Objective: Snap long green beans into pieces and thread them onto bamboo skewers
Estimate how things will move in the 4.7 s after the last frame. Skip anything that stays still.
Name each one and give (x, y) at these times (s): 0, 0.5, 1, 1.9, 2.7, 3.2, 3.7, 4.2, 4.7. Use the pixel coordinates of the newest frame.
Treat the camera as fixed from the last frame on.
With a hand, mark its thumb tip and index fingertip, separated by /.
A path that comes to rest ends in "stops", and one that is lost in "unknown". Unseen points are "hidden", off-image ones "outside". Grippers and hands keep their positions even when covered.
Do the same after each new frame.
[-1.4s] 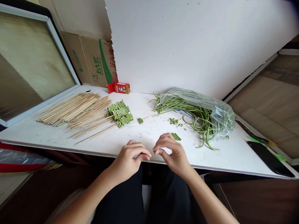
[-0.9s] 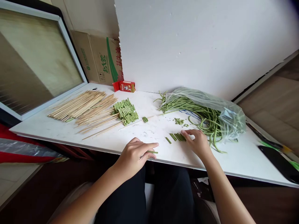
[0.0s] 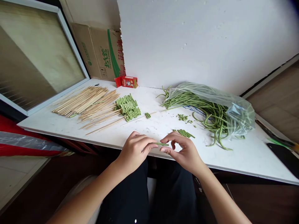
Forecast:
green bean length: (161, 144) (158, 148) (158, 150) (156, 148) (155, 139) (159, 142) (159, 144) (158, 149) (154, 142)
short green bean piece: hidden hidden hidden hidden (184, 127) (195, 135) stops
left hand: (157, 144)/(158, 143) (156, 145)/(157, 150) (150, 145)/(156, 152) (155, 147)/(157, 155) (152, 135)/(151, 135) (157, 140)/(155, 139) (160, 146)/(160, 145) (158, 146)/(158, 153) (157, 141)/(156, 144)
right hand: (161, 149)/(162, 144) (162, 146)/(159, 149) (161, 147)/(160, 151) (161, 153)/(161, 160) (184, 127)/(182, 127) (166, 144)/(165, 144) (164, 143)/(161, 146) (165, 146)/(161, 152) (179, 129)/(178, 129)

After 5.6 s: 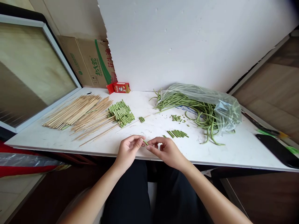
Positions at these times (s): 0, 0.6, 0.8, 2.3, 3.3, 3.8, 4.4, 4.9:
green bean length: (145, 142) (162, 130) (165, 128) (182, 127) (178, 129) (178, 129) (178, 130) (178, 132)
bamboo skewer with bean pieces: (142, 119) (142, 119) (142, 119) (161, 135) (161, 136) stops
left hand: (144, 138)/(145, 138) (131, 127)/(133, 128) (129, 128)/(133, 129) (146, 141)/(149, 139) (147, 142)/(149, 140) stops
right hand: (147, 147)/(146, 146) (164, 134)/(163, 135) (168, 132)/(166, 133) (183, 131)/(179, 133) (180, 133)/(178, 134) (180, 132)/(178, 133) (180, 133)/(177, 134) (179, 134)/(178, 136)

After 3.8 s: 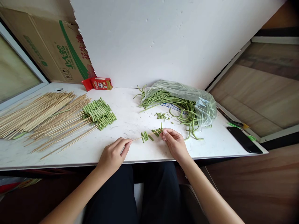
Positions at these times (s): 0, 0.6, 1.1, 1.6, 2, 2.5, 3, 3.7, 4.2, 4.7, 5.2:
green bean length: (162, 128) (162, 128) (162, 130) (162, 131) (161, 129) (162, 129) (162, 130) (162, 131) (161, 130) (160, 133) (159, 135)

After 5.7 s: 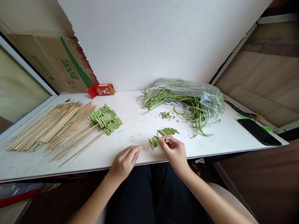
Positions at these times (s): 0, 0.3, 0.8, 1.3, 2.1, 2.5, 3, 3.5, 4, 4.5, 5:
green bean length: (158, 139) (156, 138) (153, 136) (150, 133) (153, 136) (154, 137) stops
bamboo skewer with bean pieces: (152, 143) (152, 144) (150, 140) (148, 136) (150, 139) stops
short green bean piece: (177, 131) (177, 131) (177, 131) (175, 130) (168, 128) (167, 131) (167, 131) stops
right hand: (159, 139)/(160, 143) (156, 141)/(156, 143) (176, 126)/(174, 127) (176, 131)/(175, 130) (171, 130)/(167, 131) (169, 132)/(168, 133) (169, 133)/(168, 133) stops

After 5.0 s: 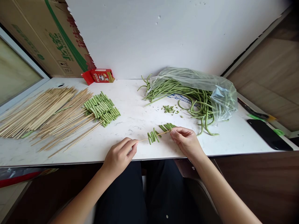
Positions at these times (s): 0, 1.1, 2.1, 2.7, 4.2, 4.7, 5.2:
short green bean piece: (171, 130) (175, 128) (172, 133) (175, 131) (174, 134) (173, 135) (162, 138)
left hand: (134, 145)/(139, 143) (135, 144)/(138, 140) (124, 147)/(135, 147) (134, 145)/(136, 142) (129, 145)/(134, 147) (128, 146)/(133, 149) (129, 147)/(134, 150)
right hand: (171, 131)/(171, 132) (176, 126)/(175, 130) (173, 131)/(172, 133) (176, 129)/(175, 131) (174, 132)/(174, 138) (174, 133)/(174, 139) (163, 139)/(164, 145)

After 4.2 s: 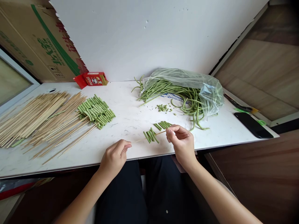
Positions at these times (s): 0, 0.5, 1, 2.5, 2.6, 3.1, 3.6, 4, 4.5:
short green bean piece: (167, 130) (166, 131) (156, 135) (154, 134) (154, 134) (153, 134) (154, 134) (155, 133) (152, 129)
right hand: (166, 128)/(167, 134) (166, 129)/(168, 135) (157, 136)/(158, 141) (153, 140)/(157, 141) (153, 140)/(157, 141) (154, 140)/(157, 141) (154, 138)/(156, 135) (154, 138)/(157, 131) (162, 131)/(165, 121)

